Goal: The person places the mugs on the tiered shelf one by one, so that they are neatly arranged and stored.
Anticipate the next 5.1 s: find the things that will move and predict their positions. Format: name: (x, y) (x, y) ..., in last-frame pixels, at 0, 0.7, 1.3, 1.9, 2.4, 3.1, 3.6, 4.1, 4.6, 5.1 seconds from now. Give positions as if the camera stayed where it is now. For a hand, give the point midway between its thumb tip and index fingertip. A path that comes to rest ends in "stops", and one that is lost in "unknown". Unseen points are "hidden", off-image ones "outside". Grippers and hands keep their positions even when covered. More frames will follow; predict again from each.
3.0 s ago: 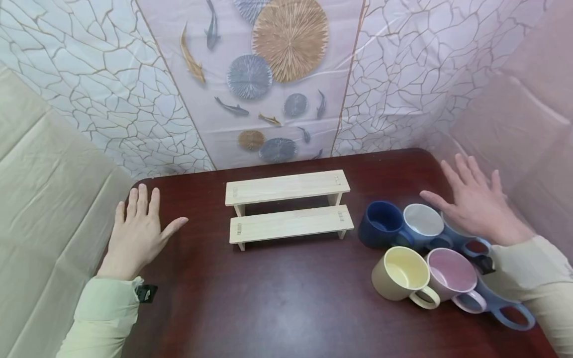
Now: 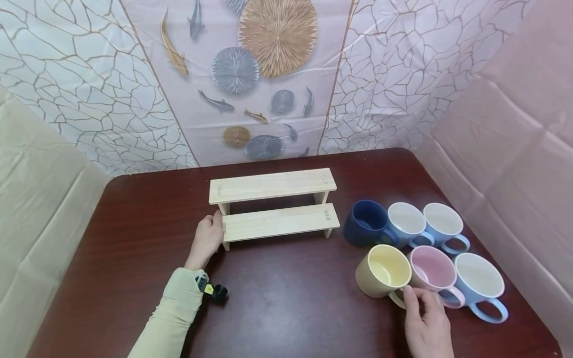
yellow mug: (383, 271) (383, 271) (381, 271) (381, 272) (379, 271) (377, 270) (369, 270) (356, 258) (348, 244) (337, 226)
right hand: (411, 289) (407, 288) (401, 289) (399, 292) (396, 291) (397, 290) (392, 289) (380, 279) (373, 263) (362, 244)

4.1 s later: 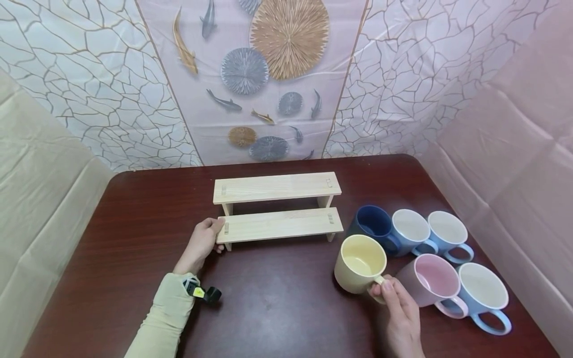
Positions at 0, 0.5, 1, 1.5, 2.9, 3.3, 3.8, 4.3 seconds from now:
yellow mug: (360, 264) (351, 249) (341, 230) (327, 214) (279, 178) (270, 176) (261, 174) (254, 172)
right hand: (384, 286) (377, 269) (366, 250) (352, 232) (302, 190) (293, 187) (285, 183) (276, 180)

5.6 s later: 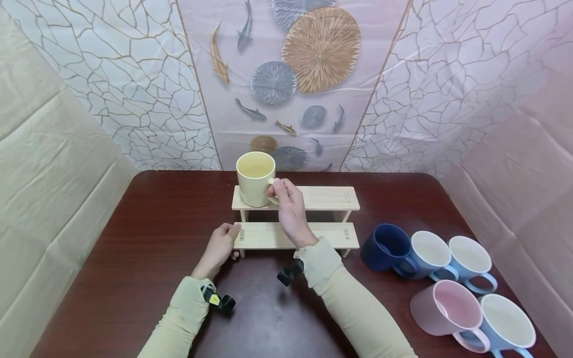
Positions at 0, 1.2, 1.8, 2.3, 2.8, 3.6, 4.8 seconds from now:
right hand: (279, 186) (295, 184) (359, 214) (451, 254) (508, 304) (495, 323) (485, 324)

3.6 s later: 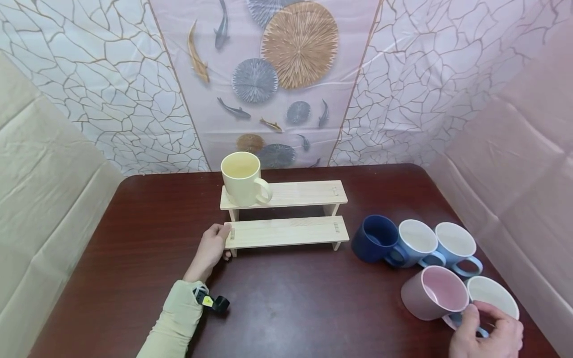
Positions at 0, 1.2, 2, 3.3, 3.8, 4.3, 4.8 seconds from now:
right hand: (480, 304) (471, 305) (472, 315) (453, 316) (451, 316) (447, 314) (447, 312)

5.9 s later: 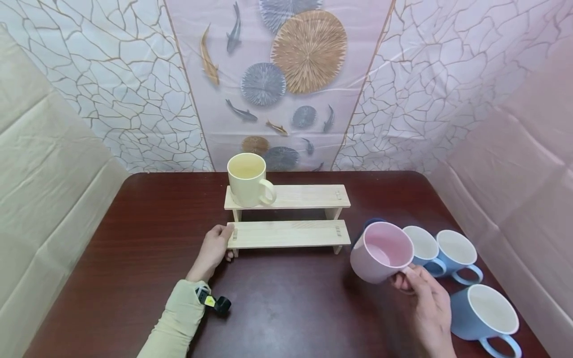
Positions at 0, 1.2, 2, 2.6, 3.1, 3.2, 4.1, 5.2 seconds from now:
pink mug: (382, 253) (338, 204) (310, 182) (301, 179) (300, 179) (300, 179) (299, 179) (295, 180)
right hand: (410, 274) (363, 218) (331, 193) (319, 188) (317, 189) (317, 189) (313, 190) (312, 189)

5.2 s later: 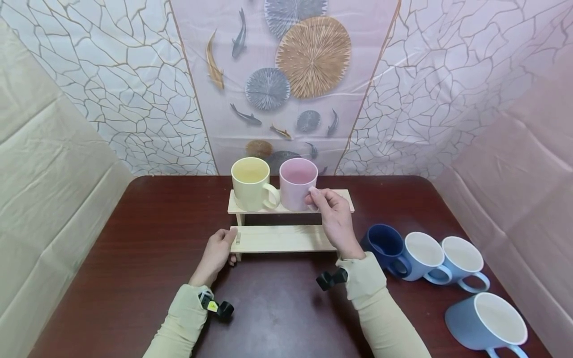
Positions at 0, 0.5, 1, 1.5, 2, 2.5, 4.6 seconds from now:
right hand: (315, 193) (315, 194) (338, 201) (433, 251) (565, 343) (543, 351) (507, 333)

